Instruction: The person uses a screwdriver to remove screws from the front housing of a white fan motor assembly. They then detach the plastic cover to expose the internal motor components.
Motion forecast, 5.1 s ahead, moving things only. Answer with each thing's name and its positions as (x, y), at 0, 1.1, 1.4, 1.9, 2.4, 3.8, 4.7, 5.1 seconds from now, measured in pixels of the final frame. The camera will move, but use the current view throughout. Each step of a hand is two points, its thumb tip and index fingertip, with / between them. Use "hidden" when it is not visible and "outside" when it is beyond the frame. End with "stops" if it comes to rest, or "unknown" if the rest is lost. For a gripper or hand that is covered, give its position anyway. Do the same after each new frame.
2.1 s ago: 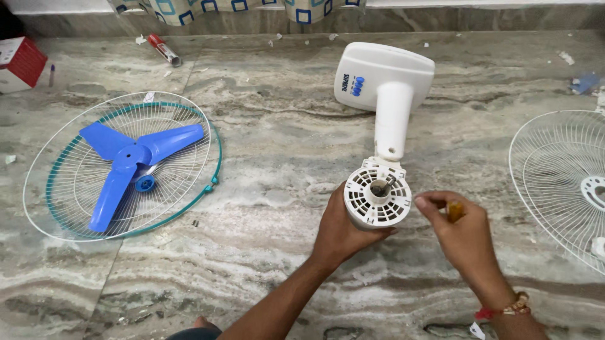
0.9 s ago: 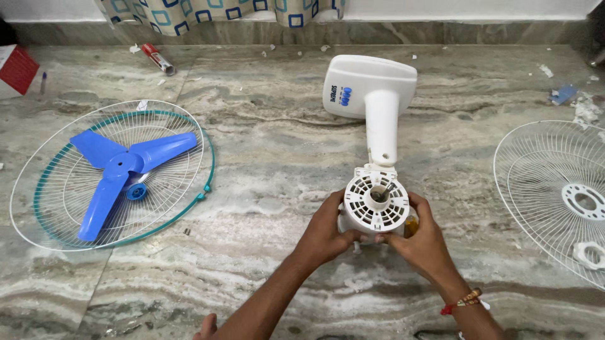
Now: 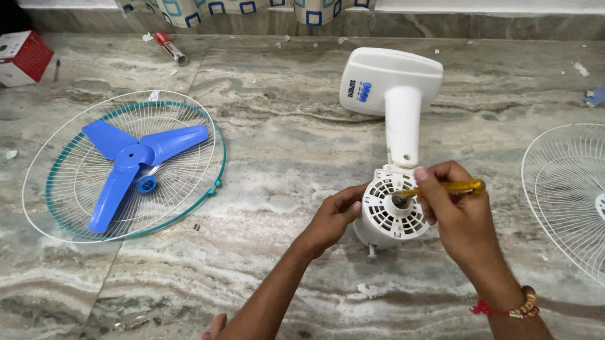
white table fan body with motor housing: (402, 146) (404, 140) (403, 138) (404, 139) (402, 136) (398, 127) (405, 126) (405, 124)
yellow screwdriver: (444, 189) (406, 171) (403, 170) (400, 173) (397, 168) (367, 157) (374, 163) (376, 161)
left hand: (360, 205)/(371, 184) (365, 225)/(372, 177) (382, 239)/(371, 177) (383, 239)/(375, 178) (382, 237)/(374, 177) (380, 236)/(369, 181) (357, 206)/(363, 181) (366, 200)/(374, 175)
right hand: (419, 171)/(417, 185) (401, 175)/(410, 149) (397, 177)/(417, 141) (393, 182)/(405, 152) (389, 176)/(399, 140) (362, 163)/(362, 140) (370, 164)/(368, 144) (372, 162)/(372, 141)

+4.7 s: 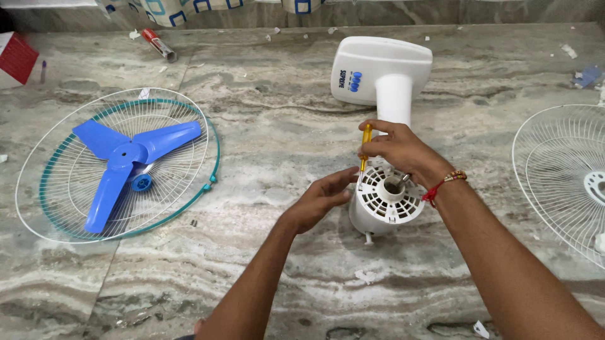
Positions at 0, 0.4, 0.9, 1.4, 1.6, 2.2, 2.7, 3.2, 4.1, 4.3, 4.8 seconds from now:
yellow screwdriver: (365, 151) (367, 149) (368, 149) (372, 148) (374, 148) (376, 147) (374, 149) (377, 151) (384, 155) stops
left hand: (350, 195)/(355, 170) (358, 188)/(365, 163) (360, 184)/(366, 162) stops
right hand: (361, 152)/(359, 132) (362, 150)/(362, 129) (365, 149)/(363, 129) (368, 151)/(364, 131) (372, 147)/(368, 131) (372, 147)/(367, 126) (371, 147)/(369, 129) (373, 148)/(373, 134) (384, 151)/(384, 136) stops

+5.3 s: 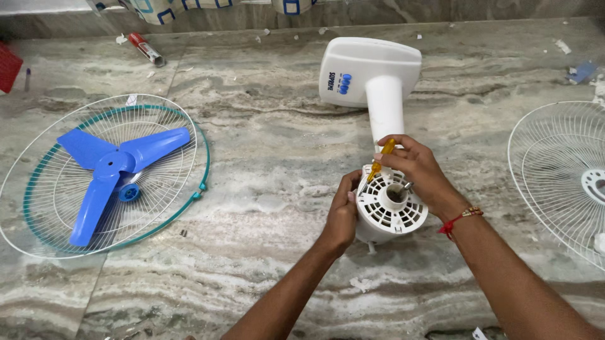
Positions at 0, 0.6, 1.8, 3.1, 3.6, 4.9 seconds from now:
white table fan body with motor housing: (387, 126) (387, 135) (394, 133) (385, 142) stops
yellow screwdriver: (379, 163) (444, 156) (435, 197) (398, 235) (395, 235) (393, 236)
left hand: (352, 190)/(366, 173) (355, 196)/(364, 174) (418, 251)/(359, 187) (363, 252)/(341, 194) (374, 249)/(345, 194) (371, 246)/(343, 190)
right hand: (378, 159)/(378, 146) (456, 143)/(451, 130) (422, 191)/(410, 198) (371, 241)/(378, 224) (375, 238)/(378, 223) (376, 240)/(379, 237)

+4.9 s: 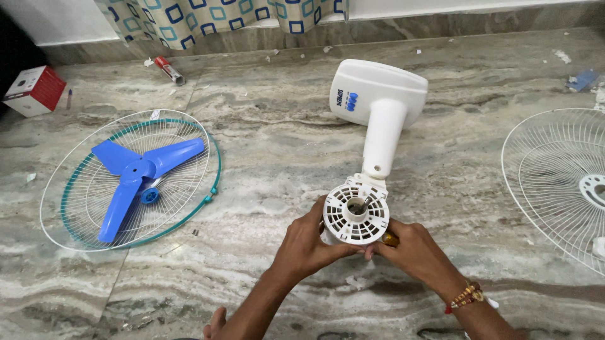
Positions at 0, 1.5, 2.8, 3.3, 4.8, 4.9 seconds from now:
white table fan body with motor housing: (381, 149) (386, 146) (378, 138) (375, 133) (374, 129) (373, 128)
yellow screwdriver: (389, 240) (451, 162) (379, 159) (370, 156) (370, 151) (371, 151)
left hand: (363, 248)/(339, 195) (373, 259)/(345, 185) (343, 191)/(346, 178) (346, 196)/(349, 184) (344, 189)/(332, 177) (344, 187)/(331, 177)
right hand: (373, 244)/(377, 241) (452, 142)/(443, 144) (393, 155)/(387, 123) (367, 155)/(374, 113) (369, 143)/(379, 123) (369, 143)/(379, 123)

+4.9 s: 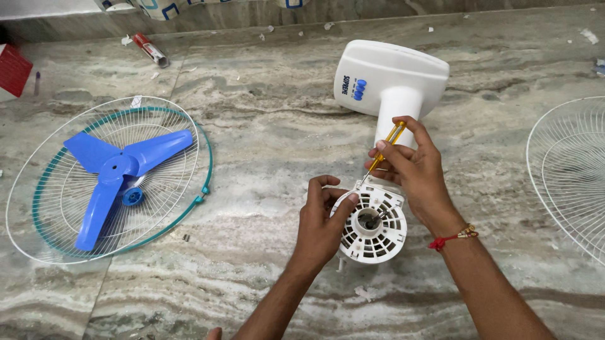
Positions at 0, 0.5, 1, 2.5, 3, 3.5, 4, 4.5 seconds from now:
white table fan body with motor housing: (388, 128) (396, 124) (397, 129) (396, 153) (407, 160) (406, 157) (406, 155) (400, 153)
yellow screwdriver: (383, 153) (378, 160) (380, 161) (471, 168) (486, 245) (485, 242) (487, 252) (490, 263)
left hand: (353, 195)/(338, 182) (351, 197)/(334, 182) (351, 197)/(337, 181) (349, 187)/(343, 176) (349, 209)/(330, 187) (405, 281)/(341, 189) (405, 262)/(347, 189) (397, 265)/(346, 191)
right hand: (382, 145)/(393, 121) (380, 150)/(390, 129) (384, 147)/(397, 136) (481, 147)/(489, 137) (473, 232)/(486, 198) (479, 251)/(488, 241) (422, 190)/(427, 185) (398, 172)/(390, 168)

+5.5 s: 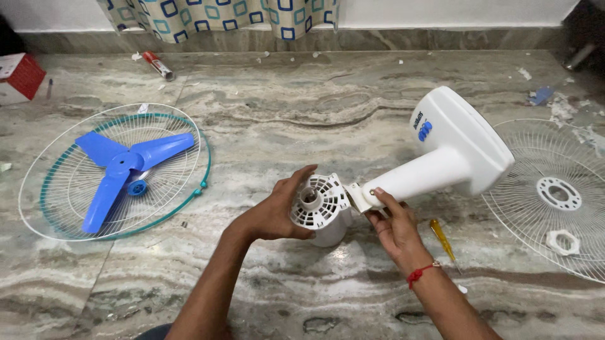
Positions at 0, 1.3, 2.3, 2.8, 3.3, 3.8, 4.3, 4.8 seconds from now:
white table fan body with motor housing: (408, 179) (409, 199) (411, 193) (413, 200) (412, 202) stops
left hand: (311, 239)/(314, 164) (315, 247)/(306, 164) (317, 239)/(304, 174) (319, 240)/(304, 172) (324, 235)/(307, 174) (318, 252)/(303, 174) (298, 244)/(296, 167) (298, 240)/(304, 169)
right hand: (379, 193)/(379, 188) (382, 226)/(398, 235) (337, 233)/(340, 175) (334, 236)/(339, 178) (336, 222)/(339, 175) (331, 237)/(341, 178) (323, 247)/(335, 175) (313, 254)/(330, 179)

